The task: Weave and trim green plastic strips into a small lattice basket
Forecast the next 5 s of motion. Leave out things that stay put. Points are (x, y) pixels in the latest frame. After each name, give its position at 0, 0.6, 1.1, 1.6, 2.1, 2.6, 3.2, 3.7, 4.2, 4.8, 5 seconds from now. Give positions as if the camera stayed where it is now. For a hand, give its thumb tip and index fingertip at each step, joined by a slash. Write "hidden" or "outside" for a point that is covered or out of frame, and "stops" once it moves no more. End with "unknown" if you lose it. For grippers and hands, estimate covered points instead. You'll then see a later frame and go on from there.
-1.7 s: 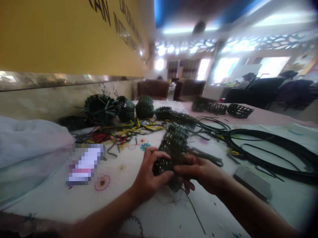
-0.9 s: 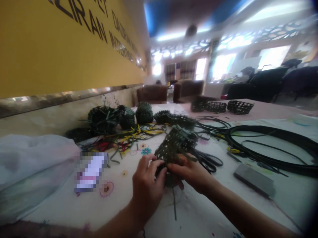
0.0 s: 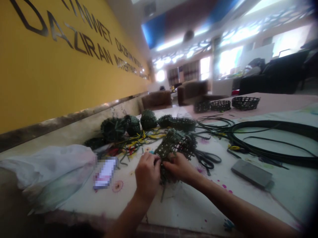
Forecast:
left hand: (157, 160)/(160, 161) (157, 161)/(158, 164) (159, 162)/(159, 163) (159, 163)/(160, 161) (159, 163)/(161, 161) (159, 163)/(160, 161) (162, 160)/(163, 160) (161, 161)/(163, 161) (163, 161)/(165, 160) (166, 156)/(161, 142) (166, 158)/(162, 144)
right hand: (164, 163)/(167, 167) (165, 168)/(166, 171) (166, 166)/(167, 169) (164, 164)/(165, 165) (164, 163)/(167, 167) (165, 165)/(166, 166) (168, 164)/(170, 168) (170, 163)/(173, 168) (170, 162)/(173, 165) (173, 158)/(175, 161) (173, 159)/(175, 160)

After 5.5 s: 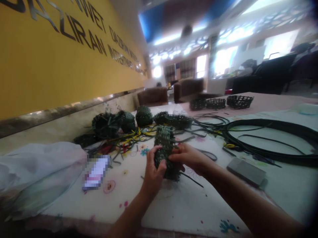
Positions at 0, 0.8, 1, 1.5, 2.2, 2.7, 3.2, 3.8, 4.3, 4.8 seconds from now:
dark green woven lattice basket: (166, 151) (172, 145) (174, 145) (171, 145) (173, 145) (172, 146) (170, 147) stops
left hand: (163, 160)/(160, 147) (158, 157)/(161, 154) (158, 157)/(162, 154) (160, 157)/(163, 157) (158, 155)/(160, 155) (156, 156)/(158, 158) (156, 162)/(157, 161) stops
right hand: (170, 160)/(173, 161) (165, 155)/(173, 163) (166, 155)/(173, 164) (166, 156)/(171, 165) (165, 155)/(169, 165) (163, 159)/(170, 169) (162, 162)/(167, 169) (163, 161)/(168, 165) (165, 161)/(172, 166) (162, 163)/(166, 165)

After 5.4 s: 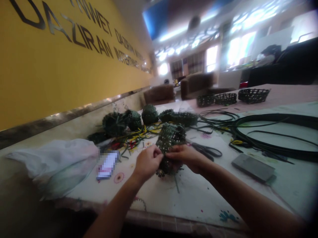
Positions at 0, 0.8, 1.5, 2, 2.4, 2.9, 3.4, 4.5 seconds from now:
left hand: (161, 156)/(160, 157) (164, 155)/(161, 156) (163, 157)/(163, 157) (167, 157)/(165, 157) (164, 157)/(164, 158) (162, 149)/(156, 138) (166, 148)/(160, 137) (164, 151)/(161, 137)
right hand: (164, 156)/(168, 159) (168, 156)/(171, 157) (170, 156)/(169, 157) (170, 156)/(171, 157) (171, 157)/(174, 159) (171, 152)/(174, 153) (167, 151)/(173, 152) (167, 154)/(175, 155)

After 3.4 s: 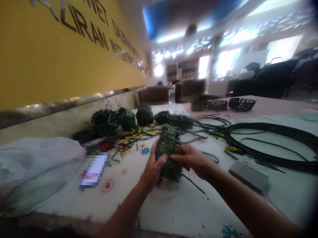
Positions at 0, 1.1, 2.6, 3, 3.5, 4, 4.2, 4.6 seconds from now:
dark green woven lattice basket: (169, 152) (167, 153) (162, 153) (156, 150) (150, 147) (164, 149) (173, 152) (179, 154)
left hand: (165, 154)/(159, 140) (165, 158)/(159, 141) (163, 160)/(151, 141) (152, 151)/(140, 140) (152, 151)/(137, 141) (151, 150)/(148, 146) (149, 151)/(147, 145) (163, 140)/(166, 138)
right hand: (169, 158)/(175, 159) (168, 161)/(175, 162) (168, 157)/(167, 161) (168, 148)/(162, 154) (166, 154)/(162, 149) (177, 139)/(177, 143) (196, 129)/(189, 143) (199, 128)/(189, 143)

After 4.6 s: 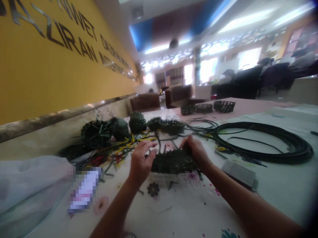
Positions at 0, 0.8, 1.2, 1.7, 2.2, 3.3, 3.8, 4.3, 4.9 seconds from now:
dark green woven lattice basket: (173, 161) (173, 163) (171, 164) (163, 153) (172, 158) (169, 163) stops
left hand: (156, 149)/(159, 146) (171, 155)/(167, 158) (172, 162)/(171, 163) (167, 148)/(163, 148) (174, 147)/(168, 156) (168, 156)/(165, 161) (168, 159)/(165, 158) (171, 159)/(166, 158) (168, 157)/(163, 160)
right hand: (188, 134)/(182, 149) (182, 134)/(186, 149) (180, 135)/(184, 150) (187, 132)/(181, 132) (171, 144)/(177, 128) (171, 147)/(171, 131) (170, 149)/(169, 132) (170, 150)/(169, 133) (170, 158)/(167, 131)

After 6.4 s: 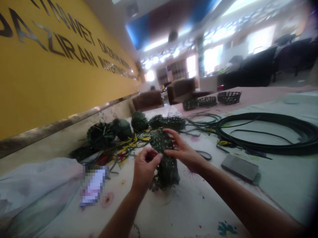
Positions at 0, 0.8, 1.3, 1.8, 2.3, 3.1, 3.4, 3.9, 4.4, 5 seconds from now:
dark green woven lattice basket: (165, 159) (165, 160) (165, 160) (166, 160) (166, 159) (172, 160) (167, 159) (163, 161) stops
left hand: (161, 154)/(157, 156) (161, 155)/(155, 156) (160, 155)/(155, 158) (160, 155)/(154, 158) (161, 155)/(156, 158) (168, 155)/(163, 160) (164, 156)/(160, 159) (162, 158)/(157, 159) (157, 158)/(151, 160) (158, 159)/(155, 157)
right hand: (165, 152)/(163, 131) (165, 152)/(163, 131) (166, 153)/(163, 133) (167, 153)/(164, 133) (168, 155)/(165, 132) (173, 154)/(171, 132) (166, 154)/(167, 133) (160, 154)/(165, 133) (163, 156)/(160, 136) (166, 159)/(162, 135)

